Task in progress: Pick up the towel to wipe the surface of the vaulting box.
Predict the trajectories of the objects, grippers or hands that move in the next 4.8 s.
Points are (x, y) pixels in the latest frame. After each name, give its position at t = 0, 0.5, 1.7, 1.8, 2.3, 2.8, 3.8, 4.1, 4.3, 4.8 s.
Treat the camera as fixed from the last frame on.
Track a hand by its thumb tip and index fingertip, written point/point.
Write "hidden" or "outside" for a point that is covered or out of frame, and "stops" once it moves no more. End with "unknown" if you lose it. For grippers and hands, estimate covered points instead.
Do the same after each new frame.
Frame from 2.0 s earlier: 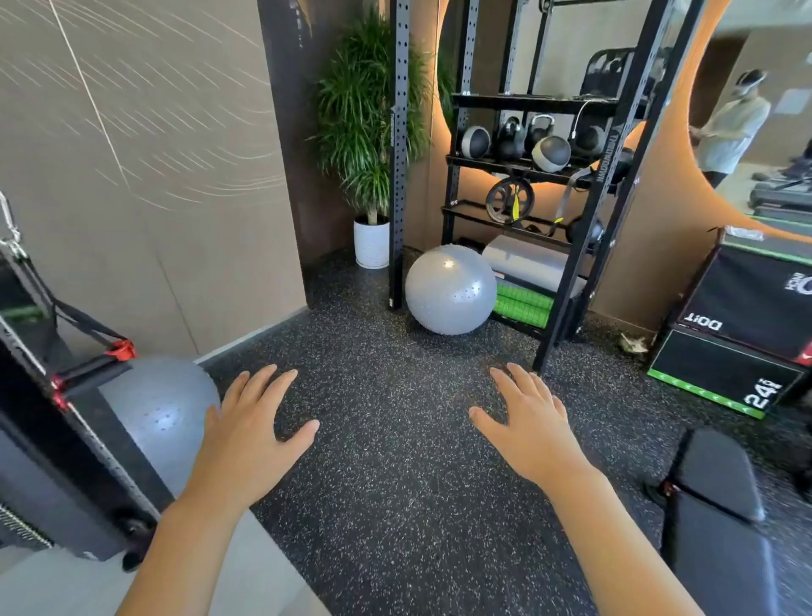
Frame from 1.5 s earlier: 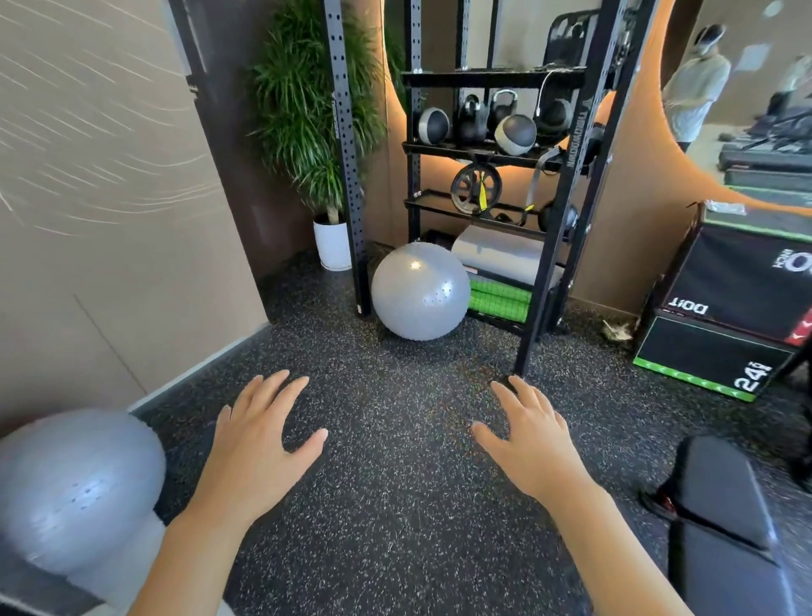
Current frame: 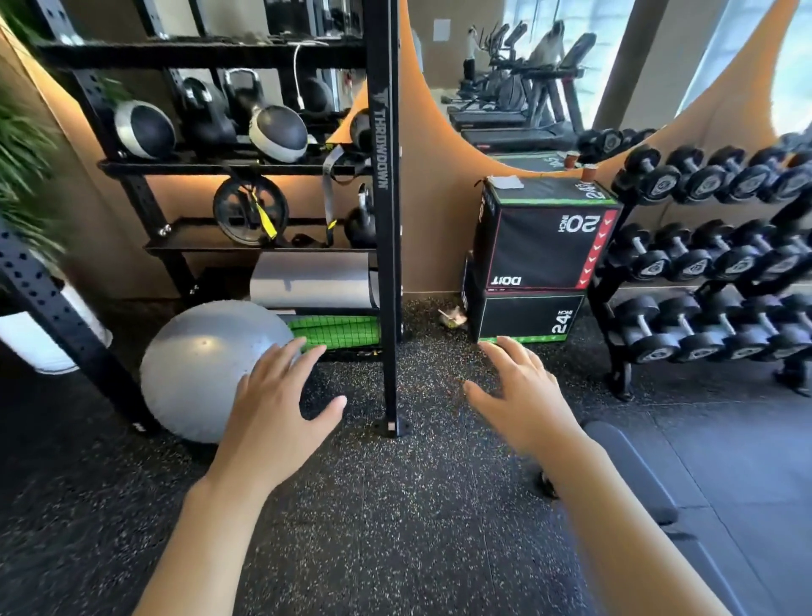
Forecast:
left hand: (344, 395)/(321, 347) (403, 308)/(389, 275) (487, 195)/(481, 180) (486, 185)/(481, 169) (490, 176)/(485, 162) (513, 164)/(507, 154) (504, 164)/(500, 160) (504, 177)/(502, 174) (503, 185)/(501, 181) (521, 193)/(520, 189)
right hand: (466, 379)/(484, 338) (495, 310)/(511, 286) (532, 206)/(546, 200) (530, 194)/(544, 189) (524, 181)/(539, 176) (543, 166)/(553, 165) (520, 173)/(525, 172) (515, 178)/(519, 176) (512, 180)/(513, 178) (533, 188)/(530, 188)

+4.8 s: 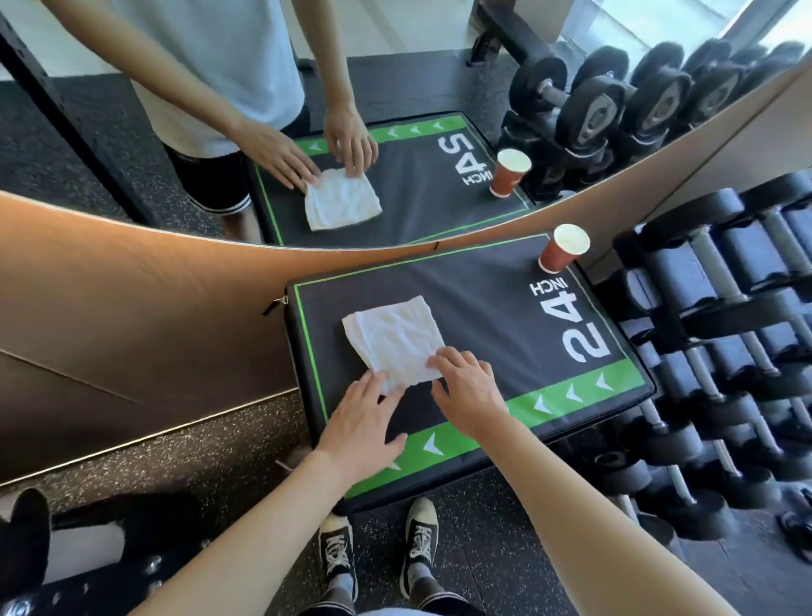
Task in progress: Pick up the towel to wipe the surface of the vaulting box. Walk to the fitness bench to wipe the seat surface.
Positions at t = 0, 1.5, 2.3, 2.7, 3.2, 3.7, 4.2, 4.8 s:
white towel: (395, 343) (458, 398) (472, 380) (537, 421) outside outside outside hidden
left hand: (408, 432)/(401, 383) (427, 451)/(426, 404) (439, 428)/(431, 390) (487, 438)/(495, 394) outside/(610, 605) outside outside outside
right hand: (439, 382)/(429, 365) (454, 404)/(469, 385) (473, 365)/(499, 382) (549, 407)/(570, 437) outside outside unknown

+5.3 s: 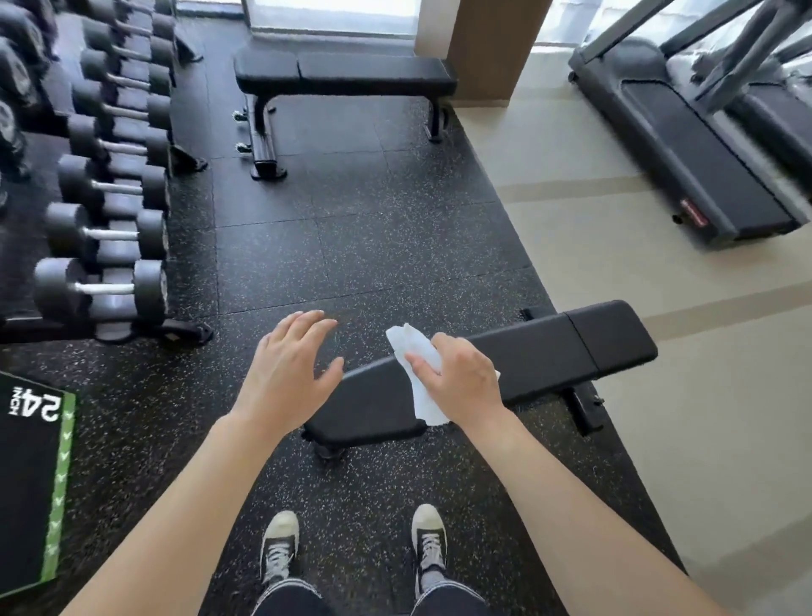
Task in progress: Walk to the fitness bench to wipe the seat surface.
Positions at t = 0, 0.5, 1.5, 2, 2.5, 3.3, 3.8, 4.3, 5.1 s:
white towel: (420, 370) (402, 387) (334, 396) (316, 428) (325, 406) (318, 444) (319, 421) (328, 413) (365, 410)
left hand: (340, 357)/(332, 319) (338, 391)/(324, 365) (317, 430)/(304, 408) (310, 430)/(299, 407) (315, 436)/(302, 409) (296, 430)/(296, 412) (308, 425)/(304, 408) (319, 421)/(317, 405) (327, 420)/(331, 414)
right hand: (415, 352)/(441, 364) (396, 378)/(420, 386) (327, 393)/(335, 388) (312, 427)/(324, 427) (320, 402)/(329, 401) (315, 442)/(324, 440) (311, 417)/(322, 416) (323, 410)/(332, 409) (363, 405)/(369, 407)

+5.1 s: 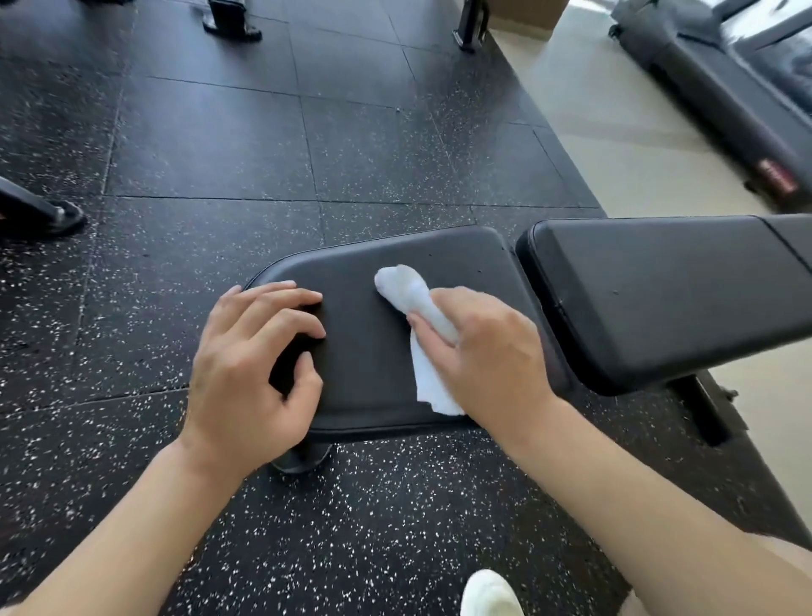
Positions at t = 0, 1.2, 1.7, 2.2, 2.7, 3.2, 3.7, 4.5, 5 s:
white towel: (424, 328) (469, 374) (537, 360) (537, 313) (492, 309) (423, 287) (383, 290) (412, 247) (424, 226)
left hand: (304, 348)/(316, 334) (344, 363)/(354, 362) (399, 371)/(404, 362) (381, 363)/(387, 355) (381, 360)/(385, 350) (320, 362)/(319, 334) (312, 357)/(307, 323) (270, 346)/(280, 300) (273, 346)/(268, 296)
right hand: (419, 311)/(435, 320) (475, 355)/(484, 353) (539, 341)/(545, 349) (535, 295)/(545, 310) (493, 295)/(507, 303) (424, 273)/(441, 280) (378, 271)/(394, 271) (410, 228)/(425, 237) (419, 208)/(443, 228)

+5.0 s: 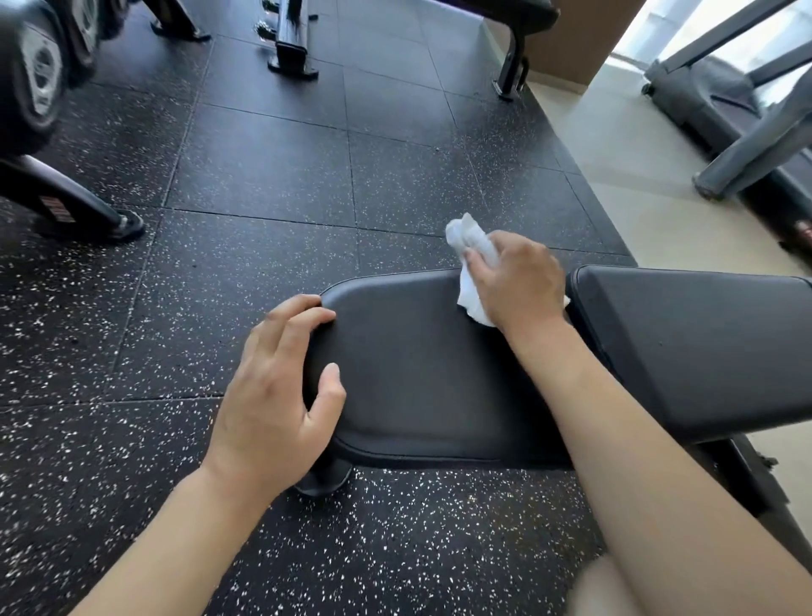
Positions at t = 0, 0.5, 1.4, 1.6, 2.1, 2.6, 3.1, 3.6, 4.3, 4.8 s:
white towel: (475, 263) (485, 261) (493, 269) (440, 339) (488, 310) (574, 399) (520, 247) (451, 264) (481, 255) (521, 307)
left hand: (331, 366)/(328, 317) (381, 373)/(384, 333) (391, 354)/(405, 330) (392, 352)/(409, 328) (393, 357)/(408, 331) (430, 383)/(443, 356) (400, 384)/(417, 358) (376, 374)/(378, 331) (374, 342)/(343, 290) (389, 301)/(363, 275)
right hand: (472, 245)/(492, 266) (483, 247)/(500, 261) (493, 256)/(513, 268) (430, 333)/(451, 338) (492, 298)/(505, 301) (574, 387)/(577, 383) (519, 231)/(541, 255) (450, 246)/(465, 257) (481, 246)/(501, 262) (527, 291)/(530, 298)

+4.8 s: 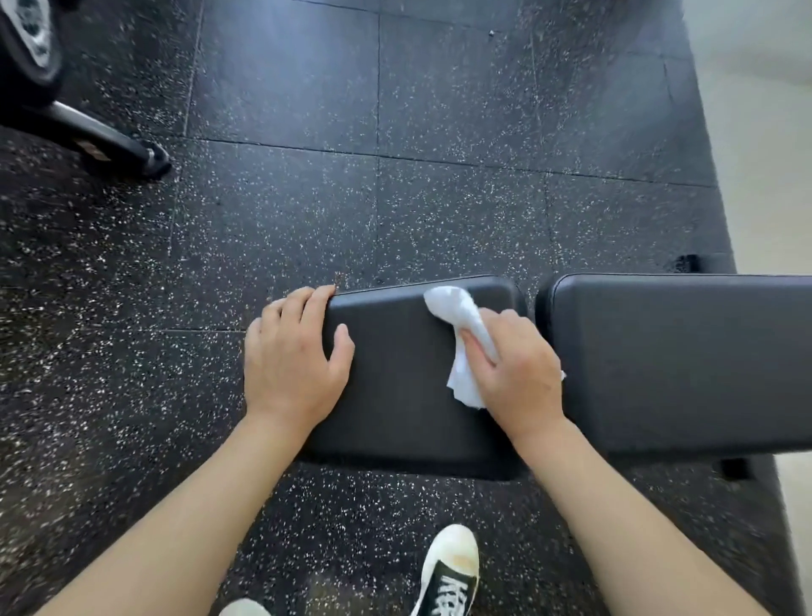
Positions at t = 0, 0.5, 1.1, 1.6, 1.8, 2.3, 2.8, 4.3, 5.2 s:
white towel: (464, 339) (341, 285) (333, 288) (451, 273) (339, 288) (416, 283) (225, 391) (524, 394) (503, 443)
left hand: (335, 328)/(320, 292) (335, 330)/(315, 298) (334, 335)/(316, 299) (333, 332)/(316, 292) (334, 332)/(313, 297) (310, 348)/(280, 311) (267, 449)/(260, 423) (466, 297)/(463, 275) (475, 300)/(463, 280)
right hand: (472, 326)/(479, 328) (330, 269)/(362, 287) (331, 266)/(352, 279) (442, 248)/(464, 270) (335, 269)/(362, 285) (408, 254)/(436, 276) (219, 390)/(247, 377) (530, 392)/(538, 403) (515, 447)/(508, 461)

